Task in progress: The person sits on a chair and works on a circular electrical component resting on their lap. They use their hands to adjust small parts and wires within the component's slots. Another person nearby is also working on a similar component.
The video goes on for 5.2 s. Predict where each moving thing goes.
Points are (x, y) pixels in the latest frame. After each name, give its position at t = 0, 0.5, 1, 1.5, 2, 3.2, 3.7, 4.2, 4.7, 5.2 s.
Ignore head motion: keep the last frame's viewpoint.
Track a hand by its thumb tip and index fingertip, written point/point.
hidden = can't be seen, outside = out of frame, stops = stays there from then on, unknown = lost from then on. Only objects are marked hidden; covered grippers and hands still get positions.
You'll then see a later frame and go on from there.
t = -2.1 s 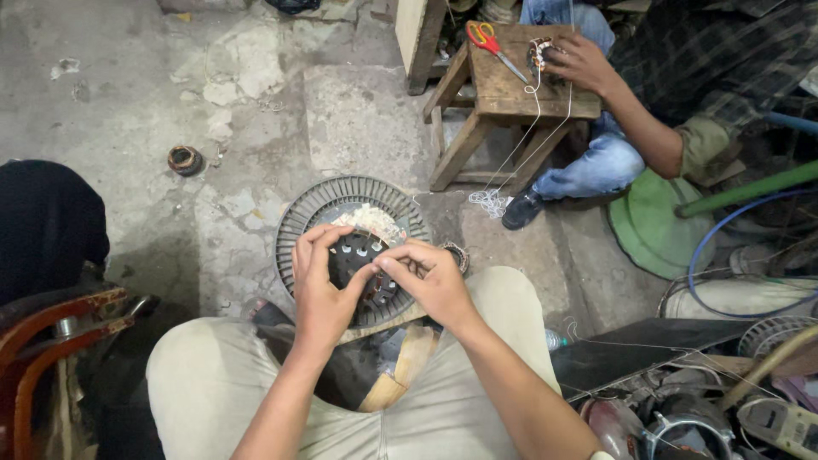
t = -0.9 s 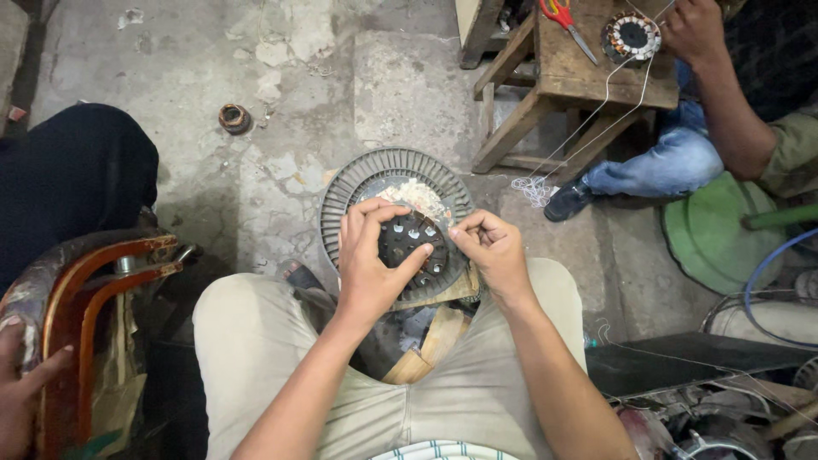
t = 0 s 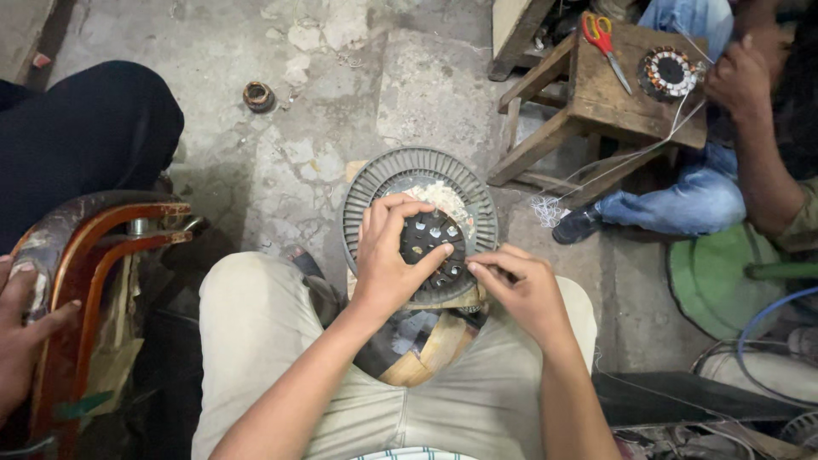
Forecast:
left hand: (448, 250)/(426, 209) (445, 251)/(427, 209) (446, 251)/(427, 205) (450, 256)/(430, 210) (451, 258)/(432, 212) (444, 248)/(427, 207) (424, 230)/(432, 203) (454, 258)/(440, 199) (453, 262)/(448, 204) (455, 262)/(415, 194)
right hand: (474, 271)/(472, 259) (474, 267)/(473, 259) (454, 269)/(450, 261) (478, 242)/(478, 238) (482, 230)/(484, 229) (470, 270)/(471, 262) (471, 254)/(459, 253) (468, 255)/(461, 252) (471, 240)/(468, 234) (471, 233)/(468, 230)

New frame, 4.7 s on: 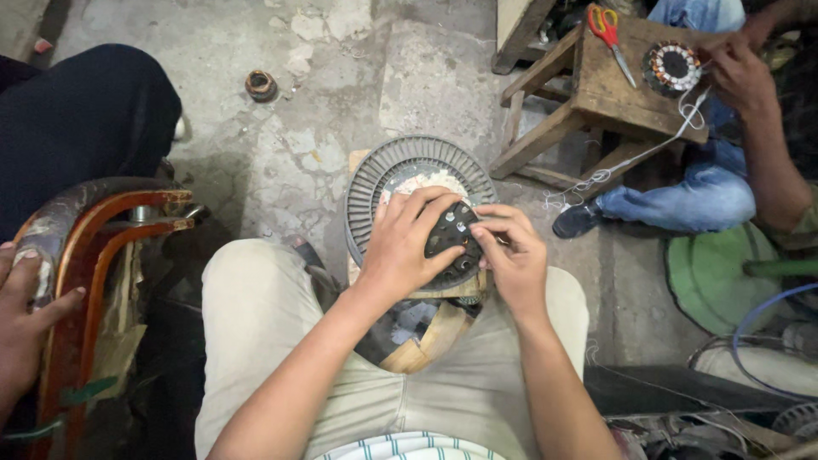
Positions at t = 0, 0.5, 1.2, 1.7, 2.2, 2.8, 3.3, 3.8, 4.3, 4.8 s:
black slotted motor stator with copper windings: (446, 239) (443, 235) (423, 237) stops
left hand: (459, 254)/(457, 197) (460, 255)/(422, 186) (443, 254)/(432, 192) (442, 244)/(434, 194) (447, 247)/(441, 197) (445, 246)/(441, 199) (445, 247)/(441, 201) (443, 247)/(439, 203) (442, 240)/(432, 195) (444, 254)/(438, 196)
right hand: (476, 233)/(474, 227) (476, 227)/(472, 224) (450, 241)/(452, 231) (462, 233)/(475, 230) (463, 231)/(476, 231) (476, 236)/(483, 238) (485, 239)/(492, 242) (458, 261)/(465, 252) (468, 265)/(464, 256) (464, 238)/(457, 235)

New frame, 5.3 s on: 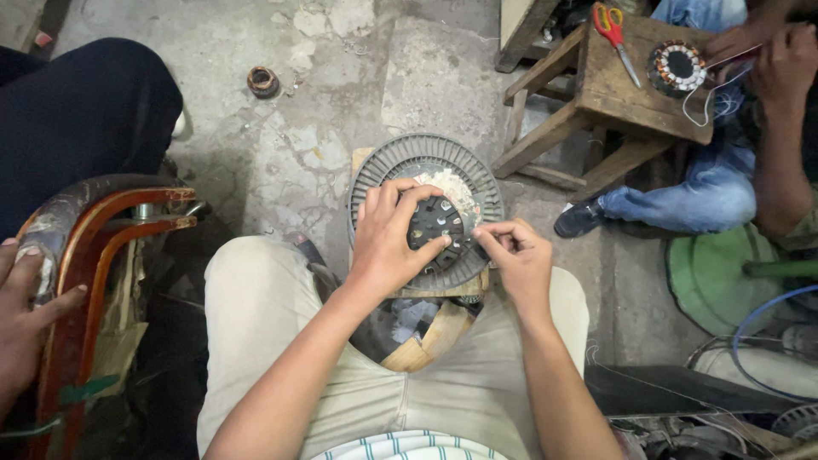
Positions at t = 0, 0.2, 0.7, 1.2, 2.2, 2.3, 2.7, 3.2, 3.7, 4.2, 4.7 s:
black slotted motor stator with copper windings: (428, 233) (429, 234) (428, 232) (429, 232) (429, 232) (429, 233) (437, 246) (426, 228) (422, 227) (435, 241) (441, 247)
left hand: (446, 245)/(436, 195) (446, 247)/(439, 199) (445, 240)/(433, 193) (447, 237)/(432, 191) (448, 245)/(433, 193) (447, 245)/(434, 194) (454, 259)/(449, 211) (442, 236)/(426, 186) (444, 233)/(422, 187) (454, 251)/(440, 198) (461, 253)/(448, 209)
right hand: (480, 236)/(481, 230) (472, 235)/(473, 230) (461, 262)/(463, 252) (456, 258)/(453, 252) (471, 233)/(474, 228) (471, 232)/(474, 228) (457, 238)/(455, 225) (468, 256)/(468, 250) (456, 255)/(452, 251) (470, 248)/(461, 247) (483, 245)/(481, 241)

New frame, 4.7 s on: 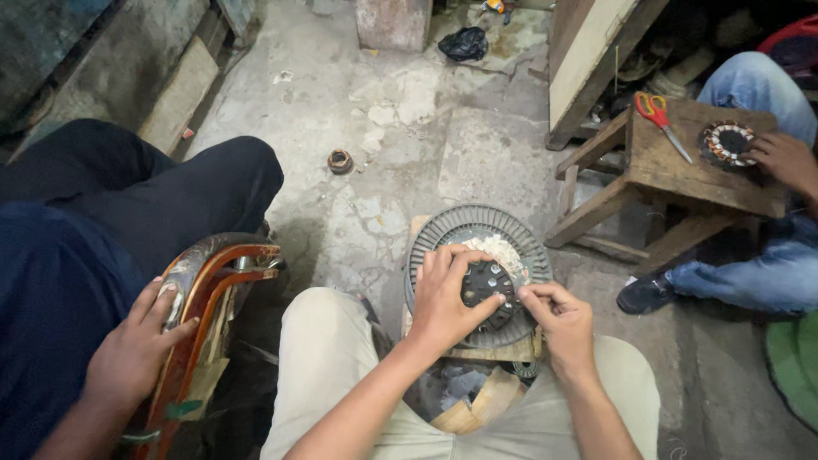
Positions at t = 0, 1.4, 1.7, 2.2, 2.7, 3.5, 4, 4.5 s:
left hand: (499, 301)/(486, 260) (504, 296)/(483, 254) (498, 298)/(489, 257) (500, 314)/(490, 257) (496, 301)/(486, 255) (489, 291)/(473, 247) (492, 293)/(480, 251) (500, 301)/(484, 258)
right hand: (522, 296)/(520, 292) (517, 319)/(516, 310) (497, 316)/(495, 308) (509, 300)/(506, 298) (519, 293)/(518, 291) (514, 314)/(514, 305) (494, 312)/(488, 304) (527, 294)/(525, 291)

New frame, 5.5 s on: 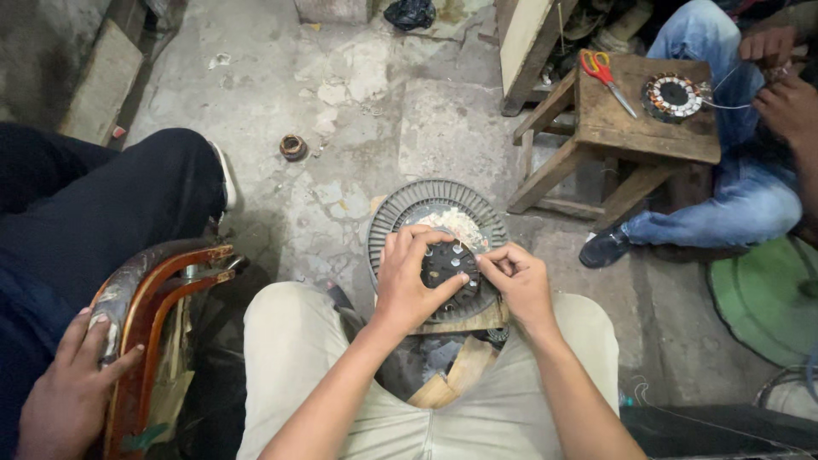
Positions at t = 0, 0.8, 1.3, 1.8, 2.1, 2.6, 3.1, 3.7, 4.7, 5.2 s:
black slotted motor stator with copper windings: (445, 273) (448, 282) (435, 261) (434, 259) (432, 259) (432, 259) (430, 257) (418, 261) (428, 257) (437, 255)
left hand: (464, 279)/(446, 238) (466, 290)/(453, 249) (452, 260)/(423, 222) (454, 259)/(425, 221) (453, 259)/(424, 222) (453, 259)/(424, 223) (451, 257)/(421, 220) (394, 236)/(392, 214) (401, 242)/(391, 224) (414, 238)/(404, 227)
right hand: (480, 261)/(482, 264) (464, 285)/(459, 273) (479, 288)/(478, 280) (484, 283)/(483, 279) (483, 287)/(483, 282) (492, 285)/(491, 280) (469, 282)/(468, 276) (471, 264)/(469, 261) (493, 285)/(489, 282) (491, 285)/(486, 284)

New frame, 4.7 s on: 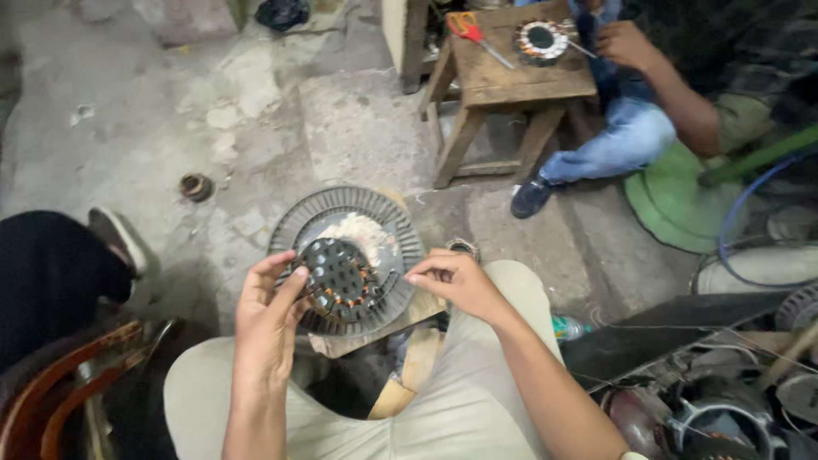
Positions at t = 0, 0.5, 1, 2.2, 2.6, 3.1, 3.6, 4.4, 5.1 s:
black slotted motor stator with copper windings: (336, 277) (344, 274) (341, 274) (335, 274) (336, 281) (344, 272) (342, 286) (362, 299) (348, 297)
left hand: (301, 273)/(288, 255) (312, 264)/(301, 255) (305, 260)/(294, 254) (301, 265)/(296, 251) (322, 268)/(309, 243) (364, 283)/(317, 241) (365, 282)/(321, 251) (365, 302)/(334, 270) (359, 286)/(329, 262)
right hand: (415, 282)/(411, 280) (416, 281)/(412, 281) (417, 280)/(412, 279) (420, 280)/(416, 278) (409, 281)/(402, 277) (376, 304)/(366, 292) (407, 250)/(405, 243) (390, 296)/(386, 287) (407, 292)/(404, 288)

